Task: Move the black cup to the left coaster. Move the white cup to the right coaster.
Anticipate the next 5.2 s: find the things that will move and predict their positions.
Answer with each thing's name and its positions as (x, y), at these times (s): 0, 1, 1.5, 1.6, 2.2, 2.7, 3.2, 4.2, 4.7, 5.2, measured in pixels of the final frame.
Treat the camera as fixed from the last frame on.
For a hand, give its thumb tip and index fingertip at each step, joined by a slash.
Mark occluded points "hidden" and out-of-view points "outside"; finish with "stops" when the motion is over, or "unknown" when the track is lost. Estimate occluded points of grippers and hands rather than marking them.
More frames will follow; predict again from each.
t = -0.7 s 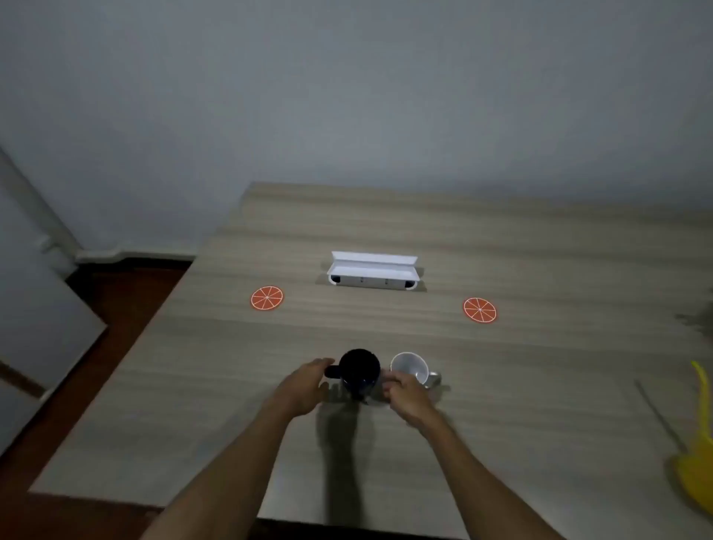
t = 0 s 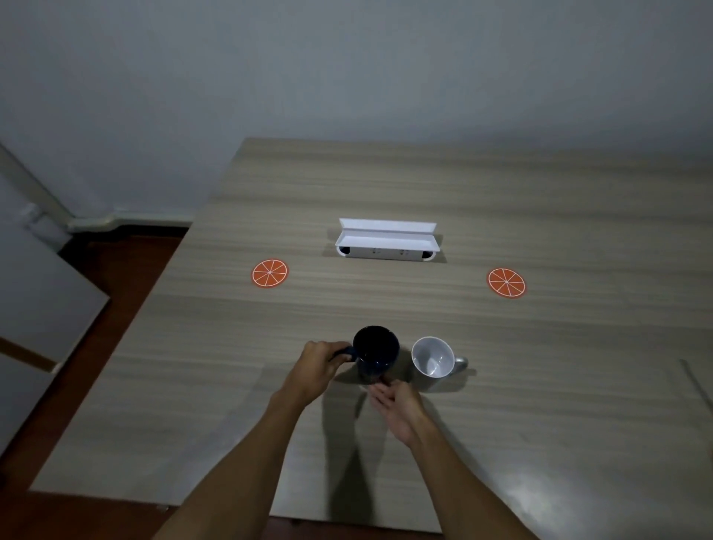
black cup: (375, 351) (291, 256) (261, 247) (262, 251) stops
white cup: (433, 359) (433, 359) (433, 359) (433, 359) (433, 359) (433, 359) (433, 359) (444, 292) (491, 260) (516, 260)
left hand: (346, 355)/(355, 350) (254, 260)/(264, 255) (234, 249)/(241, 245) (235, 253)/(242, 248) (234, 259)/(238, 247) (271, 269)/(272, 269) (389, 367)/(396, 378) (408, 292)/(420, 302) (464, 256)/(473, 266) (497, 252)/(507, 261)
right hand: (387, 399)/(380, 381) (317, 287)/(303, 279) (277, 267)/(271, 265) (277, 269)/(274, 268) (279, 266)/(275, 260) (338, 256)/(332, 253) (470, 359)/(460, 341) (478, 296)/(472, 288) (525, 257)/(521, 255) (544, 258)/(540, 252)

